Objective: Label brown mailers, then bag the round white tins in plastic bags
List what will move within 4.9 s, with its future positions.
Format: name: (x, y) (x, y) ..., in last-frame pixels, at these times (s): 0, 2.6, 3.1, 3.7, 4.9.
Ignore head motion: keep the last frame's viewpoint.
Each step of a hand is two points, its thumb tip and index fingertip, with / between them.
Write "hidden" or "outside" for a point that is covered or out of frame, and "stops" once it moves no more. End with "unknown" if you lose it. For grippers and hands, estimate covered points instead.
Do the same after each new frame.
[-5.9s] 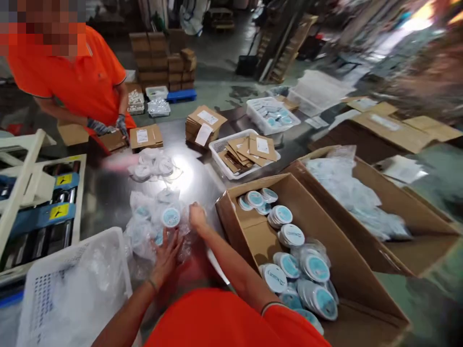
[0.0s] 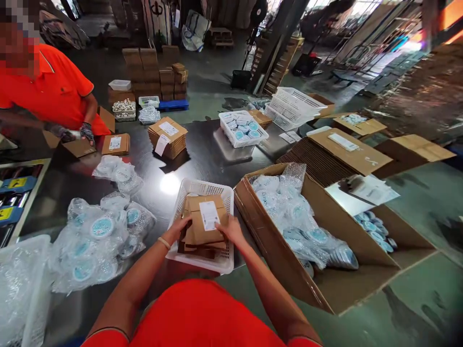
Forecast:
stack of labelled brown mailers: (205, 221) (192, 180) stops
clear bubble bag: hidden hidden outside (180, 237) (197, 253)
round white tin: hidden (188, 238) (188, 238) hidden (198, 236)
left hand: (195, 215)/(194, 213) (45, 295)/(38, 294) outside (155, 228)/(157, 237) (185, 246)/(191, 241)

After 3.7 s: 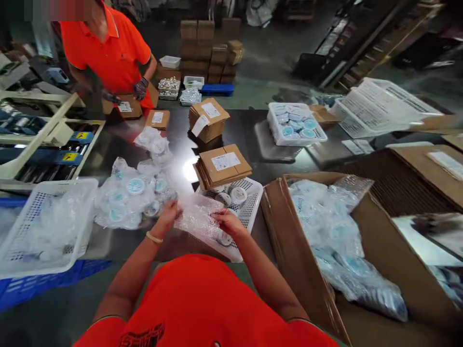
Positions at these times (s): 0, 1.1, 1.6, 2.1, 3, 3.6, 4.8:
clear bubble bag: (198, 215) (210, 234) (213, 206) (230, 206) stops
round white tin: hidden (217, 218) (211, 210) (223, 203) stops
bunch of clear bubble bags: hidden hidden hidden (33, 218) (104, 192) (172, 220) (162, 218)
left hand: (181, 198)/(180, 207) (203, 223)/(210, 220) (182, 204)/(185, 197) (68, 221)/(73, 215) (100, 216)/(98, 210) (166, 226)/(167, 227) (163, 206)/(163, 208)
right hand: (208, 216)/(210, 217) (220, 223)/(219, 217) (216, 208)/(215, 212) (193, 207)/(189, 203) (192, 227)/(189, 226) (198, 235)/(196, 235) (185, 220)/(182, 211)

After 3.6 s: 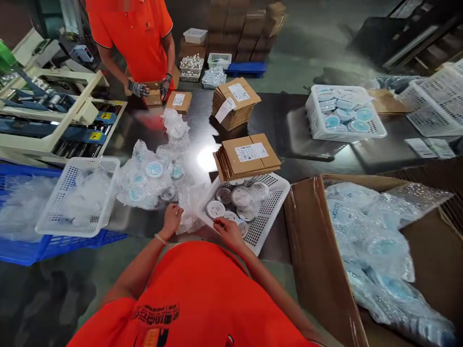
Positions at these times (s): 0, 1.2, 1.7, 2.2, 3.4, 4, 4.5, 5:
bunch of clear bubble bags: (191, 207) (183, 204) (199, 199) (199, 199) (199, 199) (199, 199) (199, 199) (191, 202)
round white tin: hidden hidden hidden hidden (220, 209) (233, 217) (242, 218) hidden
clear bubble bag: hidden hidden (195, 206) (206, 214) (209, 220) (235, 219) (243, 220) hidden
left hand: (181, 211)/(182, 212) (182, 192)/(182, 193) (204, 221)/(196, 218) (214, 217)/(207, 211) (209, 199)/(213, 202) (231, 201)/(234, 205) (171, 197)/(174, 194) unknown
right hand: (214, 225)/(212, 225) (203, 209)/(200, 199) unknown

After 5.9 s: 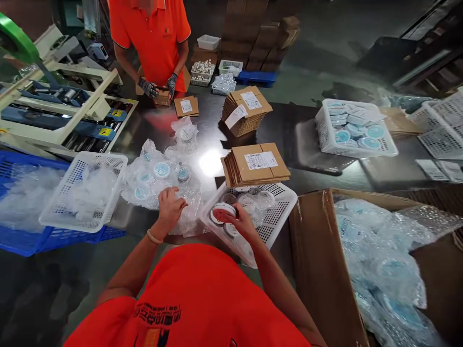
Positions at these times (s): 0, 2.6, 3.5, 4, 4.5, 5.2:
round white tin: hidden (248, 210) (213, 212) (221, 210) (219, 214) (219, 214)
clear bubble bag: hidden (191, 214) (206, 210) (219, 211) (221, 216) (221, 216)
round white tin: hidden hidden hidden hidden (252, 207) (237, 210)
left hand: (185, 202)/(185, 205) (197, 199)/(195, 202) (198, 215)/(208, 206) (205, 205)/(225, 193) (220, 234)/(226, 232) (181, 205)/(181, 208)
right hand: (223, 214)/(228, 212) (248, 213)/(253, 214) (214, 219)/(214, 212) (217, 212)/(216, 210) (252, 209)/(257, 212) (239, 211)/(243, 212)

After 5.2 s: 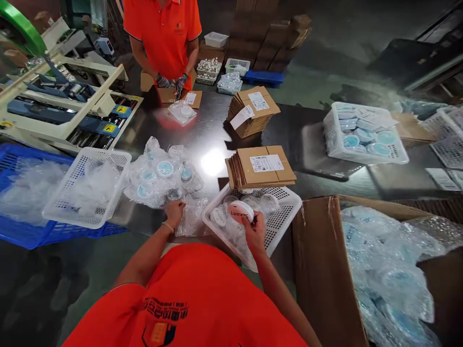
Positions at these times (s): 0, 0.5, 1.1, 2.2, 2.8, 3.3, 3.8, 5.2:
round white tin: (242, 212) (207, 226) (207, 218) (239, 216) (232, 219) (232, 219) hidden hidden
clear bubble bag: (188, 214) (200, 221) (204, 222) (234, 212) (233, 221) (233, 221) hidden hidden
round white tin: hidden hidden hidden hidden (269, 204) (258, 212) (223, 223) (258, 239)
clear bubble bag: hidden hidden hidden hidden (197, 214) (196, 211) (220, 218) (258, 240)
left hand: (184, 204)/(184, 207) (200, 211)/(192, 206) (205, 210)/(205, 208) (233, 227)/(257, 218) (195, 202)/(196, 198) (200, 202)/(192, 210) (206, 215)/(212, 215) (248, 217)/(256, 219)
right hand: (243, 214)/(247, 214) (209, 229)/(208, 222) (216, 231)/(212, 232) (260, 215)/(260, 220) (255, 221)/(266, 212) (256, 221)/(263, 215) (227, 230)/(227, 221) (264, 214)/(266, 204)

